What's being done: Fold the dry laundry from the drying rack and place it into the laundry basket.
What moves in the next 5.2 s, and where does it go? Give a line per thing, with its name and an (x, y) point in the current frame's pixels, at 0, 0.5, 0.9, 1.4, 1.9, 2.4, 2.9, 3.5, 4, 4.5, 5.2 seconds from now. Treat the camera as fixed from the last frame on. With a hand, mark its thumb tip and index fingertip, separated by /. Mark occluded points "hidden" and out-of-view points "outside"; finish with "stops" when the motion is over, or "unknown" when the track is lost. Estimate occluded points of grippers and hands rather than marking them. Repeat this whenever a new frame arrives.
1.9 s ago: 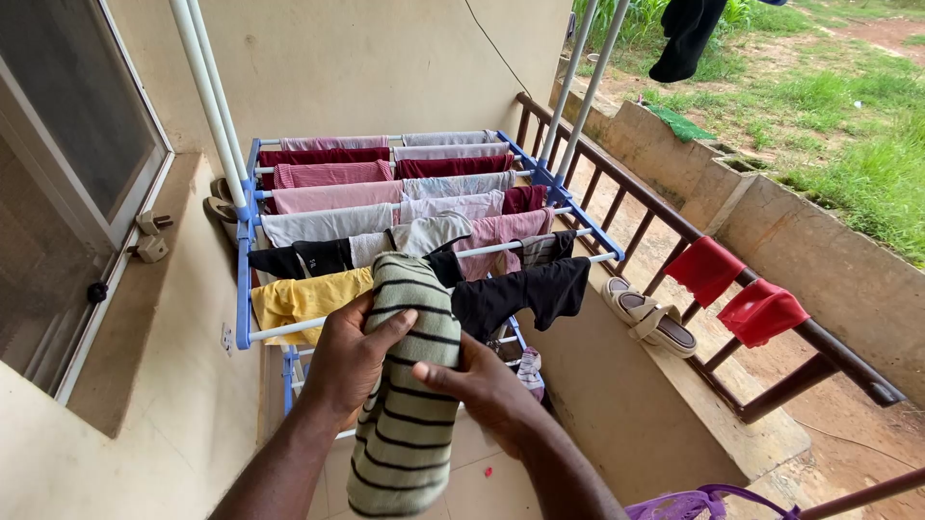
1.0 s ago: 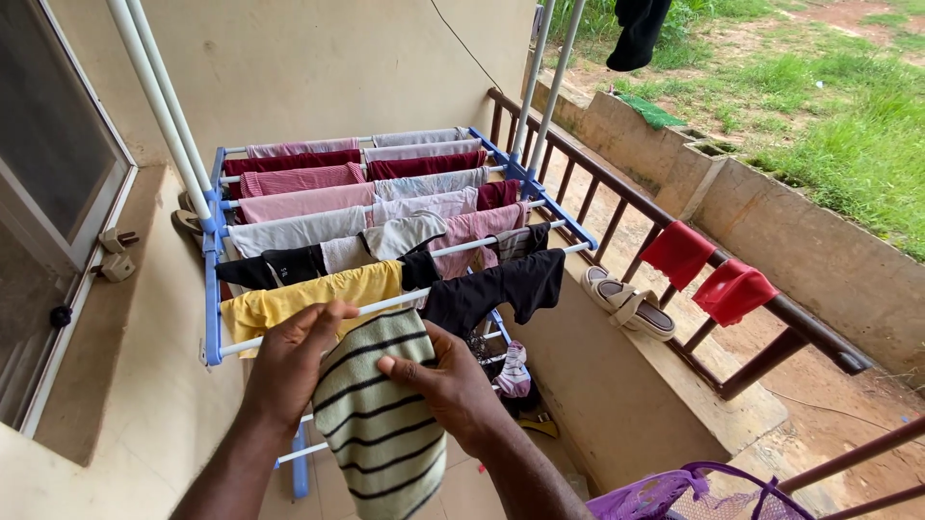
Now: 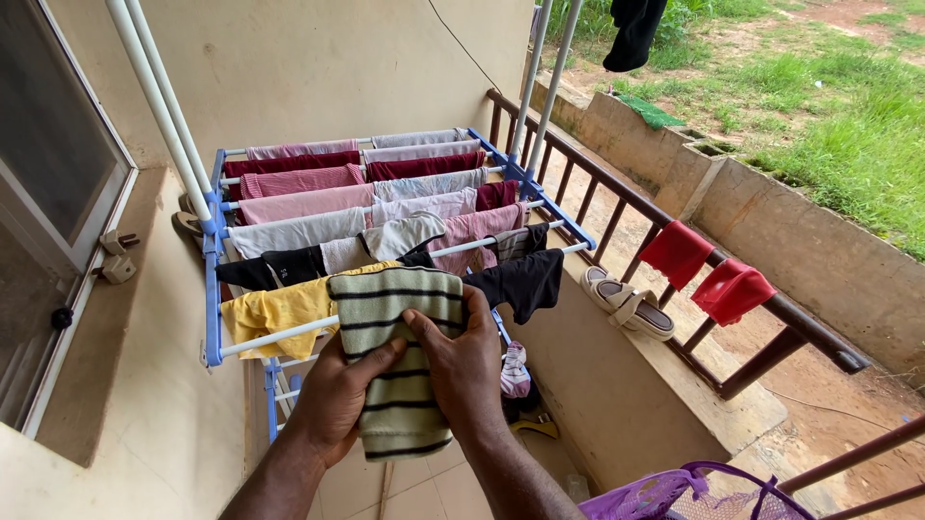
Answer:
green and black striped garment: (397, 357) (389, 344) (402, 360) (422, 296) (414, 317) (435, 322) (416, 332) (544, 366) (699, 466) outside outside
left hand: (396, 342)/(400, 326) (378, 322)/(388, 318) (397, 332)/(397, 320) (442, 336)/(399, 264) (405, 325)/(404, 303) (400, 337)/(394, 300) (377, 306)/(383, 299) (521, 306)/(521, 313) (744, 413)/(729, 414) (757, 482)/(744, 485) (707, 498)/(699, 502)
right hand: (408, 312)/(432, 295) (394, 350)/(399, 348) (407, 327)/(401, 326) (412, 319)/(414, 304) (438, 292)/(435, 287) (490, 274)/(486, 270) (470, 294)/(471, 299) (645, 364)/(637, 356) outside/(898, 519) outside outside

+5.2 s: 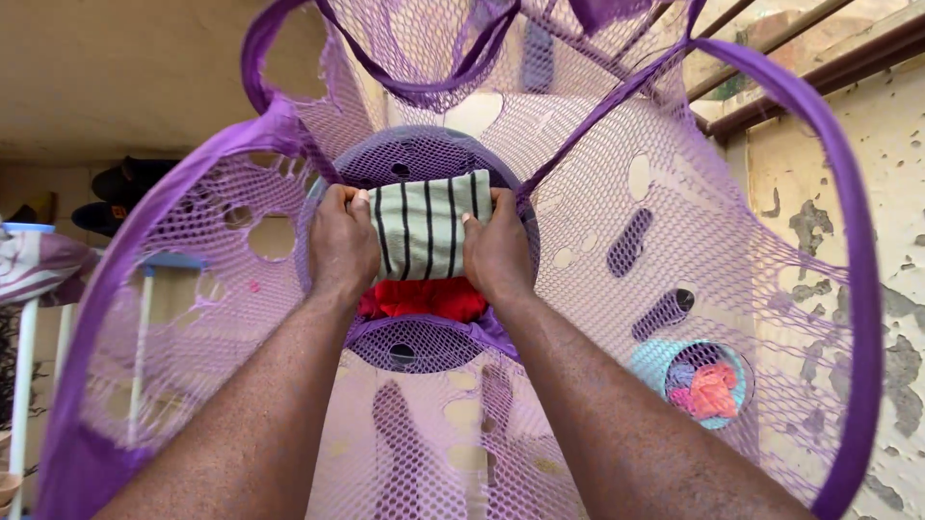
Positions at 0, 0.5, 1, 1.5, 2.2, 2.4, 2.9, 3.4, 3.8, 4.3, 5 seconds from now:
green and black striped garment: (425, 227) (416, 234) (416, 240) (392, 238) stops
left hand: (360, 192)/(363, 203) (363, 197)/(357, 198) (398, 256)/(401, 210) (406, 249)/(396, 202) (426, 293)/(413, 232) (431, 294)/(416, 235) (424, 306)/(413, 250) (386, 299)/(354, 206) (288, 308)/(174, 129) unknown
right hand: (469, 218)/(490, 198) (454, 219)/(484, 182) (422, 246)/(443, 200) (418, 241)/(441, 198) (423, 287)/(438, 229) (422, 298)/(439, 230) (425, 304)/(438, 244) (436, 302)/(472, 221) (383, 323)/(449, 184) unknown

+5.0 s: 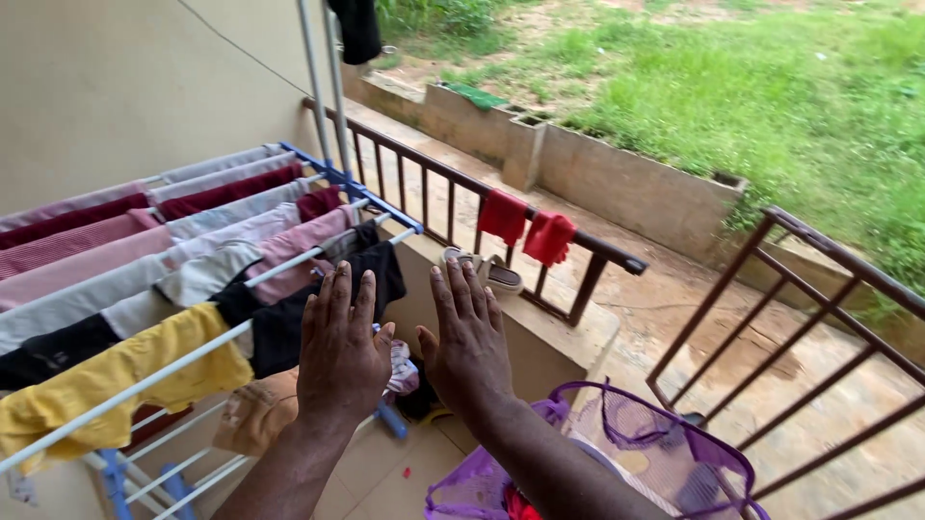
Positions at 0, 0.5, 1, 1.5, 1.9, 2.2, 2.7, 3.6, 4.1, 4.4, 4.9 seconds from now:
black shorts: (289, 321) (289, 321) (289, 321) (289, 321) (289, 321) (321, 296) (327, 298) (309, 298) (273, 315) (261, 347) (276, 356)
left hand: (391, 324)/(365, 272) (229, 305)/(191, 249) (243, 293)/(217, 240) (273, 279)/(252, 234) (273, 275)/(268, 264) (269, 265)/(273, 258) (278, 245)/(277, 242) (257, 227)/(245, 226) (229, 249)/(202, 242) (188, 276)/(186, 264) (196, 297)/(196, 295)
right hand: (420, 329)/(439, 266) (243, 299)/(250, 238) (261, 286)/(266, 237) (305, 270)/(303, 223) (314, 262)/(311, 229) (327, 239)/(343, 220) (337, 237)/(370, 229) (294, 205)/(295, 199) (225, 205)/(237, 220) (220, 270)/(211, 275) (225, 267)/(228, 270)

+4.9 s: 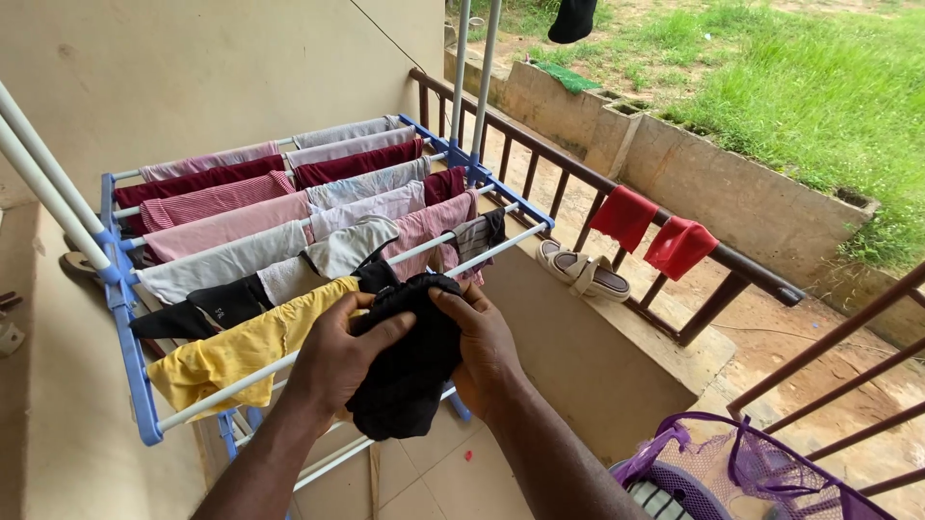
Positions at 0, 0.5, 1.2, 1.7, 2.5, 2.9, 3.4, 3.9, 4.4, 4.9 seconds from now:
black shorts: (405, 357) (394, 337) (369, 351) (380, 359) (400, 328) (329, 324) (383, 376) (375, 364) (381, 361) (390, 374)
left hand: (402, 319)/(394, 313) (388, 322)/(393, 297) (345, 320)/(351, 306) (371, 313)/(390, 299) (363, 298)/(357, 304) (171, 274)/(183, 262) (385, 336)/(375, 287) (337, 319)/(337, 316) (385, 333)/(375, 291) (372, 308)/(381, 274)
right hand: (437, 292)/(434, 292) (439, 326)/(443, 321) (403, 331)/(373, 313) (431, 303)/(386, 298) (402, 284)/(408, 283) (445, 296)/(422, 292) (374, 308)/(384, 283) (418, 297)/(398, 284) (377, 312)/(368, 286) (409, 306)/(397, 289)

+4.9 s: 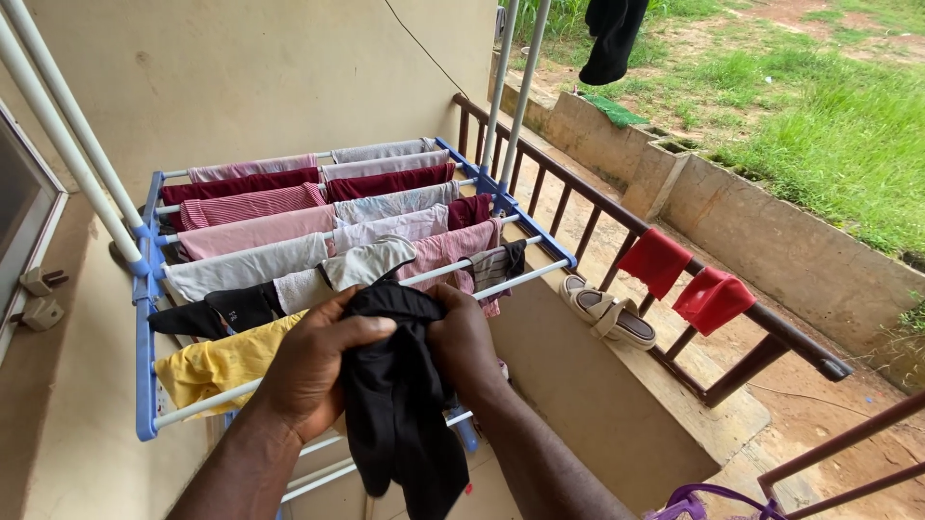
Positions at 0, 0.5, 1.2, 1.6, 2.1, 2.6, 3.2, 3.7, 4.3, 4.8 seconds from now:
black shorts: (396, 390) (370, 380) (373, 388) (392, 380) (363, 360) (398, 333) (395, 351) (402, 344) (379, 340) (391, 336)
left hand: (380, 328)/(393, 295) (352, 304)/(361, 289) (372, 308)/(372, 288) (404, 301)/(386, 281) (356, 293)/(361, 281) (376, 301)/(361, 295) (331, 294)/(325, 315) (385, 319)/(375, 345) (292, 306)/(275, 322) (284, 308)/(275, 312)
right hand: (419, 327)/(410, 308) (408, 337)/(383, 315) (399, 335)/(390, 317) (444, 327)/(396, 322) (392, 353)/(373, 307) (420, 291)/(414, 284) (435, 294)/(409, 300) (404, 330)/(409, 306) (470, 283)/(460, 303) (496, 282)/(472, 288)

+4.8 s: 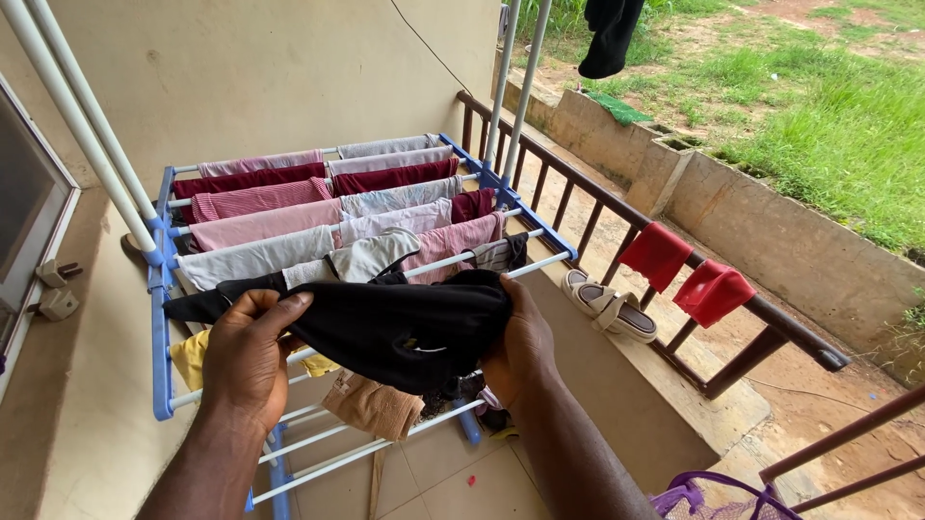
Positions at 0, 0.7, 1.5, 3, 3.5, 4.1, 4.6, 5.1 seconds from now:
black shorts: (402, 329) (395, 329) (420, 370) (416, 393) (424, 384) (431, 384) (432, 387) (421, 390)
left hand: (296, 299)/(288, 303) (300, 327)/(292, 316) (381, 349)/(382, 339) (405, 347)/(400, 334) (384, 327)/(385, 328) (364, 347)/(363, 361) (397, 384)/(404, 354) (415, 380)/(392, 323)
right hand: (507, 277)/(483, 283) (436, 368)/(430, 296) (400, 343)/(435, 322) (417, 343)/(428, 325) (425, 348)/(431, 316) (437, 348)/(447, 312) (422, 314)/(421, 312) (422, 339)/(425, 308)

